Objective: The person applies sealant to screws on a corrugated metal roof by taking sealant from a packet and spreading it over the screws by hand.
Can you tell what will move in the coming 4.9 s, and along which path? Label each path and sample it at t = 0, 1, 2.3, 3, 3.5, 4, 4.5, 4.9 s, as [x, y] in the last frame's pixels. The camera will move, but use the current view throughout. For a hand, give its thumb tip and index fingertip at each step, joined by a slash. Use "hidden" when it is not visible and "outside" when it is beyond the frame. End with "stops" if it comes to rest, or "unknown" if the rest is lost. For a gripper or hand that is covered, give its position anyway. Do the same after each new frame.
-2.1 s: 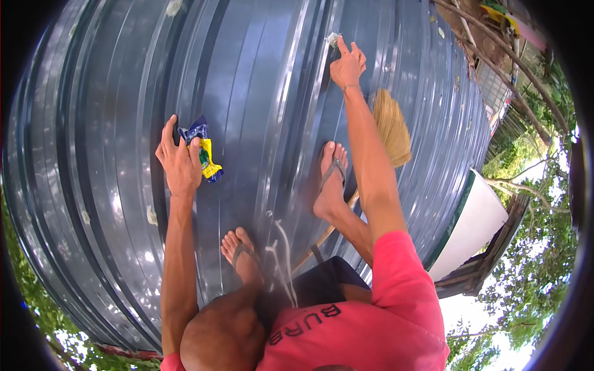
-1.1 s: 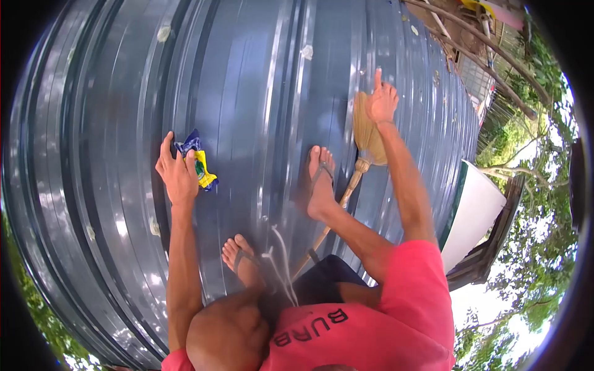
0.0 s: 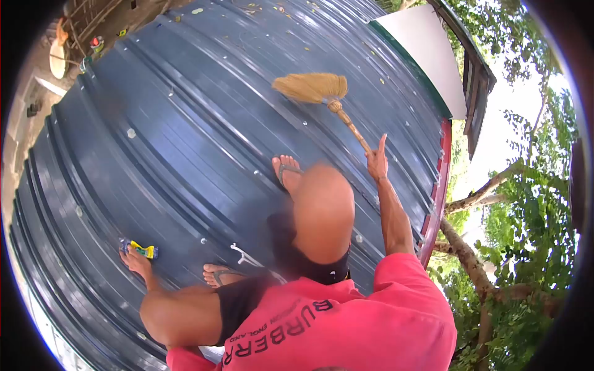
blue and yellow sealant packet: [139, 249] [109, 6] [217, 244] [258, 287] [261, 290] [255, 287] [246, 288] [234, 277]
left hand: [128, 246]/[124, 246] [129, 1]/[95, 27] [218, 251]/[220, 247] [261, 292]/[252, 288] [263, 297]/[254, 291] [257, 290]/[257, 287] [243, 297]/[241, 285] [232, 287]/[233, 280]
right hand: [367, 154]/[388, 135] [335, 131]/[345, 121] outside [254, 301]/[246, 311] [254, 302]/[253, 302] [248, 295]/[244, 295] [187, 248]/[178, 255] [201, 230]/[195, 242]

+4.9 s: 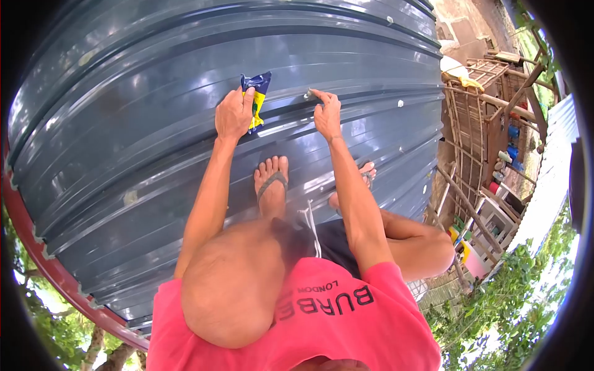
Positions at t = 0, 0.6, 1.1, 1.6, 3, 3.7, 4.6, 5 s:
right hand: [319, 107]/[312, 91] [310, 122]/[312, 95] [316, 118]/[316, 97] [310, 117]/[304, 94] [307, 125]/[303, 99] [309, 123]/[311, 98] [313, 127]/[307, 101] [316, 126]/[311, 103]

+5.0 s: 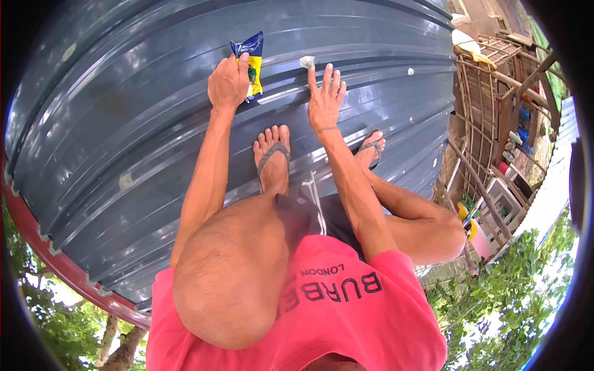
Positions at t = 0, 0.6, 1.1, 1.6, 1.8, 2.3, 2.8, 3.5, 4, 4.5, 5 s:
blue and yellow sealant packet: [251, 66] [250, 67] [249, 67] [250, 67] [250, 68] [250, 67] [247, 70] [390, 85] [264, 238] [266, 239] [226, 242]
left hand: [247, 55]/[240, 66] [246, 55]/[240, 65] [246, 55]/[239, 66] [246, 55]/[239, 66] [246, 55]/[239, 66] [245, 55]/[238, 66] [244, 55]/[233, 68] [408, 90]/[385, 81] [288, 238]/[270, 230] [283, 237]/[275, 230] [233, 237]/[225, 228]
right hand: [320, 93]/[312, 67] [320, 91]/[314, 66] [316, 95]/[316, 69] [316, 91]/[311, 65] [314, 95]/[315, 66] [321, 92]/[318, 65] [375, 85]/[386, 63] [506, 284]/[519, 275] [447, 305]/[457, 292] [406, 336]/[413, 326] [474, 278]/[484, 268]

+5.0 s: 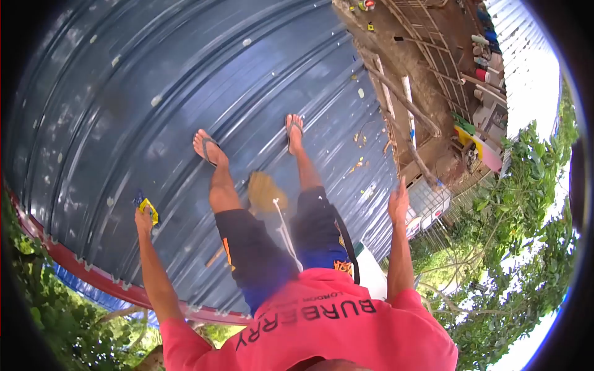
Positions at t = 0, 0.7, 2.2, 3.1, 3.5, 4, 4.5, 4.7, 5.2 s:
blue and yellow sealant packet: [147, 210] [223, 207] [397, 104] [403, 118] [403, 118] [397, 115] [391, 109] [384, 106] [373, 89]
left hand: [147, 206]/[146, 203] [224, 206]/[219, 209] [277, 77]/[276, 74] [272, 80]/[272, 73] [270, 76]/[269, 75] [286, 87]/[282, 76] [296, 89]/[288, 76] [291, 87]/[281, 75] [229, 106]/[224, 101]
right hand: [393, 193]/[405, 178] [435, 121]/[452, 110] [386, 104]/[403, 98] [394, 118]/[403, 113] [394, 119]/[402, 114] [388, 116]/[396, 110] [381, 111]/[392, 103] [376, 108]/[380, 104] [365, 94]/[366, 90]

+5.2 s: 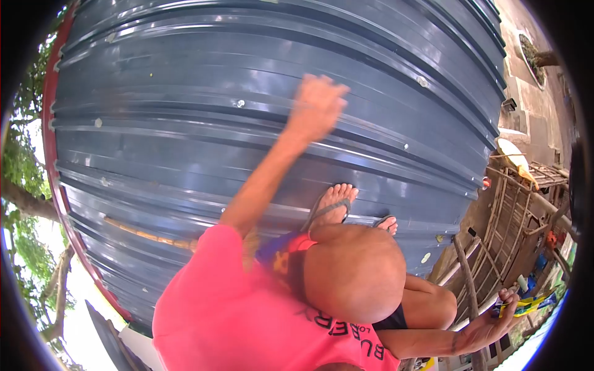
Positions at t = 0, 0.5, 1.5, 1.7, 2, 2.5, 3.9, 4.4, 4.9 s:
blue and yellow sealant packet: [527, 305] [535, 220] [275, 116] [261, 124] [249, 129] [242, 132] [227, 166] [229, 171] [228, 176]
left hand: [342, 101]/[345, 88] [326, 123]/[322, 100] [271, 120]/[279, 118] [257, 121]/[266, 124] [244, 127]/[257, 130] [237, 132]/[247, 135] [224, 169]/[229, 167] [225, 174]/[228, 173] [225, 178]/[228, 177]
right hand: [514, 304]/[515, 297] [522, 226]/[546, 236] [324, 101]/[327, 64] [294, 100]/[283, 86] [270, 113]/[256, 108] [255, 117]/[243, 118] [262, 114]/[245, 99] [253, 108]/[234, 97] [265, 119]/[247, 101]

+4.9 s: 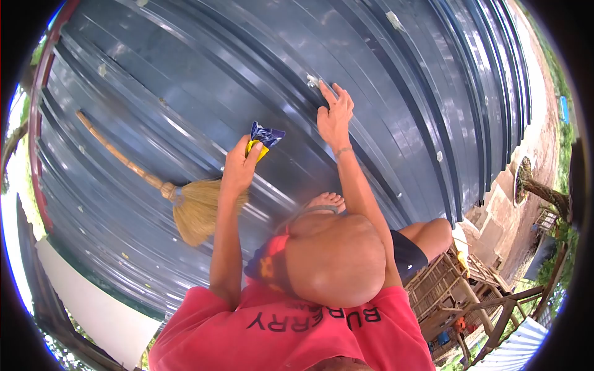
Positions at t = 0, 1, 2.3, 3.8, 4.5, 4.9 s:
blue and yellow sealant packet: [262, 142] [256, 147] [256, 150] [267, 147] [403, 203] [406, 214]
left hand: [260, 143]/[258, 142] [255, 148]/[253, 146] [254, 150]/[253, 150] [270, 141]/[273, 144] [405, 200]/[401, 194] [412, 213]/[406, 210]
right hand: [324, 111]/[320, 85] [326, 107]/[320, 81] [322, 108]/[313, 84] [389, 118]/[405, 91] [416, 224]/[427, 212] [418, 232]/[420, 220]

